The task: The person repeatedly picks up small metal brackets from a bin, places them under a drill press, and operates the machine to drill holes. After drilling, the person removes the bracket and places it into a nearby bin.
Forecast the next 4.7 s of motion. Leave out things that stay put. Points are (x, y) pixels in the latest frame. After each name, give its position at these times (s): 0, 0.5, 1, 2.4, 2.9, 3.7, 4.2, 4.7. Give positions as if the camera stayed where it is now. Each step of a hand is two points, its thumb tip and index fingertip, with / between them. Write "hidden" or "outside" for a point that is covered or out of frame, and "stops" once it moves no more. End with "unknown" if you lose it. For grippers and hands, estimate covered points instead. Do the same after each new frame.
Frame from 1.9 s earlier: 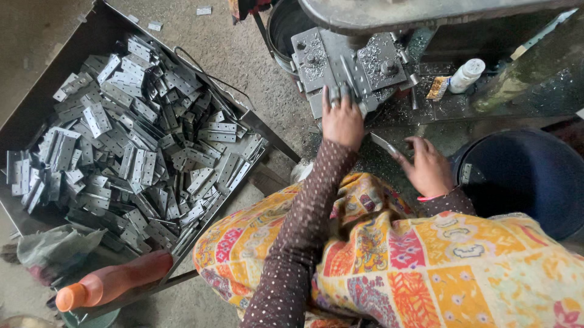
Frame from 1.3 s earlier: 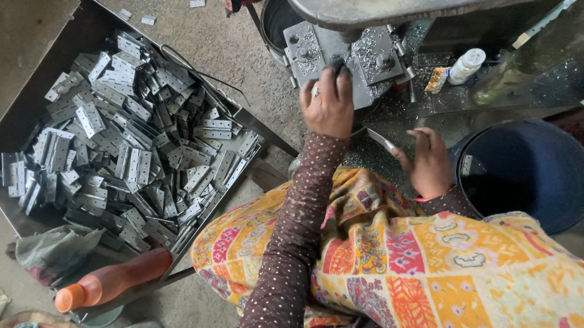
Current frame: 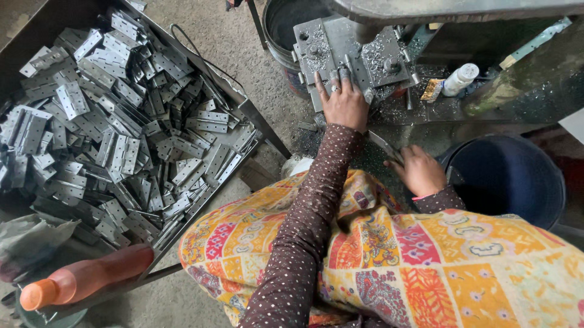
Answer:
steel hinge bracket: (350, 75) (352, 73) (353, 72) (350, 48) (346, 37) (333, 35) stops
metal drill press lever: (383, 146) (383, 152) (382, 156) (382, 151) (385, 143) (396, 139) (402, 139) (405, 133)
left hand: (355, 91)/(349, 81) (359, 96)/(352, 81) (359, 98)/(350, 85) (350, 83)/(347, 73) (350, 74)/(349, 66) (218, 162)/(213, 150) (143, 166)/(120, 153) (146, 159)/(136, 152)
right hand: (388, 164)/(404, 157) (386, 170)/(399, 163) (387, 172)/(395, 168) (387, 168)/(397, 161) (391, 162)/(406, 157) (403, 163)/(426, 156) (405, 162)/(426, 151) (410, 157)/(432, 149)

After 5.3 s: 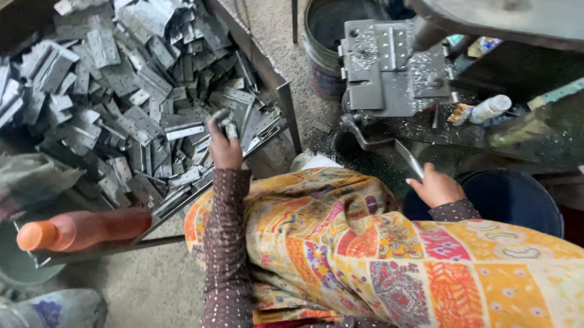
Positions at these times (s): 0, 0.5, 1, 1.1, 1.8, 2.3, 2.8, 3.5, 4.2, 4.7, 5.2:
steel hinge bracket: (393, 46) (393, 46) (393, 46) (393, 46) (397, 43) (396, 33) hidden hidden hidden hidden hidden
steel hinge bracket: (220, 118) (391, 92) (396, 92) (395, 88) (393, 80) (390, 70) (391, 67) (391, 55) (414, 104) (383, 99) (387, 91)
metal drill press lever: (408, 158) (406, 159) (404, 166) (402, 166) (399, 171) (401, 165) (397, 174) (399, 171) (409, 164) (409, 163) (401, 168)
left hand: (231, 129)/(222, 114) (374, 113)/(381, 88) (394, 114)/(392, 94) (395, 113)/(391, 95) (391, 98)/(390, 85) (386, 93)/(386, 83) (390, 95)/(387, 91) (390, 78)/(393, 69) (407, 109)/(409, 101) (389, 123)/(382, 98) (394, 108)/(391, 94)
right hand: (410, 181)/(429, 176) (408, 184)/(427, 178) (408, 189)/(426, 186) (406, 191)/(421, 189) (401, 190)/(413, 189) (403, 188)/(419, 188) (397, 189)/(408, 187) (402, 188)/(415, 187) (412, 182)/(426, 183) (412, 184)/(428, 184) (404, 189)/(417, 187)

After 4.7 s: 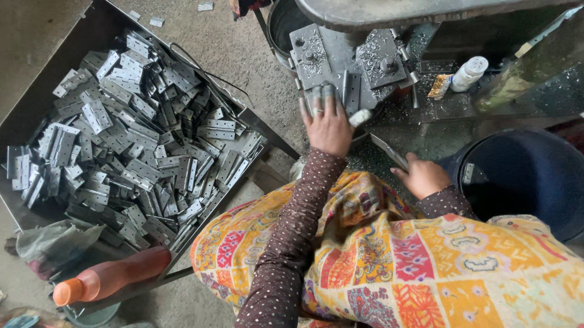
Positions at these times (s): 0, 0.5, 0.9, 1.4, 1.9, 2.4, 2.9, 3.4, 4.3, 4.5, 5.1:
steel hinge bracket: (345, 91) (346, 81) (347, 79) (343, 59) (349, 61) (342, 52) (326, 45) (335, 42) stops
steel hinge bracket: hidden hidden hidden hidden hidden hidden hidden hidden (198, 162) (201, 158) (345, 86)
metal drill press lever: (387, 149) (385, 153) (385, 158) (386, 150) (392, 158) (389, 149) (386, 154) (398, 145) (399, 144) (393, 145) (388, 143)
left hand: (348, 120)/(334, 97) (349, 103)/(344, 89) (350, 102)/(344, 87) (346, 95)/(343, 80) (352, 94)/(350, 83) (347, 91)/(345, 78) (344, 92)/(341, 87) (210, 172)/(189, 164) (197, 170)/(193, 167) (203, 168)/(196, 167) (331, 109)/(338, 82)
right hand: (394, 171)/(412, 166) (393, 174)/(407, 169) (391, 177)/(403, 175) (391, 172)/(402, 169) (396, 178)/(411, 175) (398, 173)/(416, 169) (394, 169)/(407, 161) (405, 169)/(426, 166) (404, 167)/(420, 163) (398, 165)/(415, 162) (397, 166)/(413, 161)

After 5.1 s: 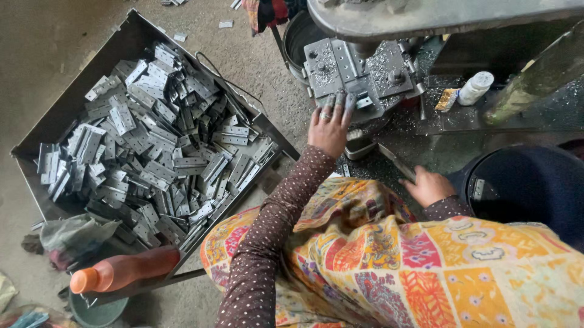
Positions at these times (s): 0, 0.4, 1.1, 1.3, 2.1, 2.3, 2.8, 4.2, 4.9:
steel hinge bracket: (356, 101) (353, 105) (358, 100) (356, 100) (357, 101) (358, 92) (360, 93) (355, 82) (357, 94)
metal drill press lever: (394, 159) (393, 164) (394, 176) (391, 175) (393, 174) (394, 170) (395, 172) (393, 164) (391, 164)
left hand: (342, 121)/(349, 97) (345, 139)/(345, 106) (360, 122)/(356, 111) (360, 123)/(356, 116) (359, 123)/(356, 112) (360, 113)/(358, 105) (360, 117)/(358, 111) (360, 115)/(357, 108) (359, 112)/(358, 103)
right hand: (401, 181)/(417, 178) (400, 185)/(416, 182) (401, 192)/(414, 190) (396, 192)/(408, 190) (399, 193)/(414, 191) (402, 191)/(418, 188) (402, 192)/(418, 191) (401, 183)/(419, 180) (397, 184)/(415, 183)

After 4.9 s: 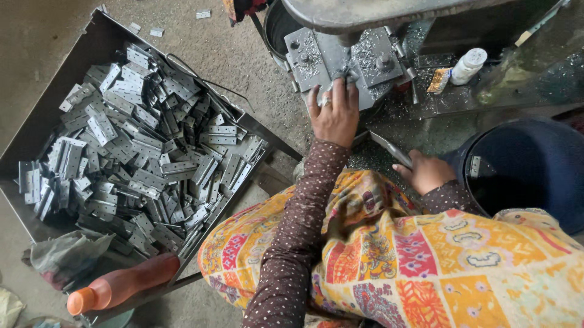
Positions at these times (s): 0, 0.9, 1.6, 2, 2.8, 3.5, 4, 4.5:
steel hinge bracket: (344, 77) (350, 79) (347, 69) (352, 92) (344, 68) (338, 50) (329, 46) (329, 46)
metal drill press lever: (388, 147) (393, 153) (395, 156) (393, 152) (392, 149) (391, 150) (388, 156) (397, 142)
left hand: (348, 97)/(347, 88) (355, 103)/(352, 93) (350, 97)/(348, 90) (351, 101)/(350, 90) (346, 94)/(345, 88) (344, 90)/(343, 91) (338, 118)/(338, 105) (210, 174)/(192, 164)
right hand: (395, 167)/(414, 164) (401, 172)/(416, 171) (400, 174)/(415, 171) (399, 176)/(417, 175) (405, 173)/(423, 169) (403, 173)/(421, 170) (394, 182)/(386, 170) (402, 165)/(424, 165)

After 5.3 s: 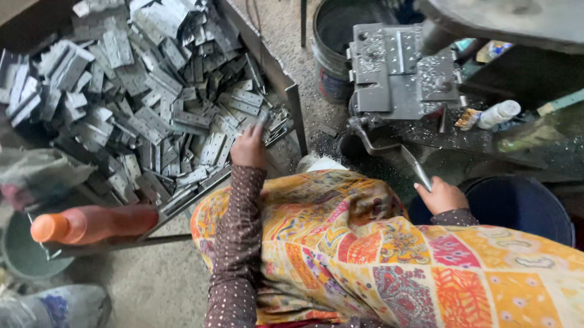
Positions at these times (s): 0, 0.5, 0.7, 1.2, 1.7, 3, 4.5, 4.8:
steel hinge bracket: (401, 51) (401, 51) (401, 51) (401, 51) (401, 51) (401, 51) (404, 35) hidden
steel hinge bracket: (262, 121) (392, 97) (393, 107) (406, 100) (403, 100) (411, 91) (407, 70) (405, 59)
metal drill press lever: (414, 165) (412, 165) (412, 166) (415, 166) (415, 170) (415, 167) (408, 172) (404, 174)
left hand: (258, 138)/(261, 120) (393, 115)/(400, 91) (389, 126)/(389, 101) (405, 120)/(402, 108) (412, 121)/(408, 110) (406, 112)/(402, 99) (397, 101)/(400, 91) (397, 99)/(396, 95)
right hand: (417, 185)/(432, 189) (413, 187)/(431, 192) (415, 190)/(432, 194) (419, 190)/(436, 191) (417, 190)/(436, 191) (420, 193)/(436, 194) (412, 196)/(429, 200) (403, 196)/(416, 190)

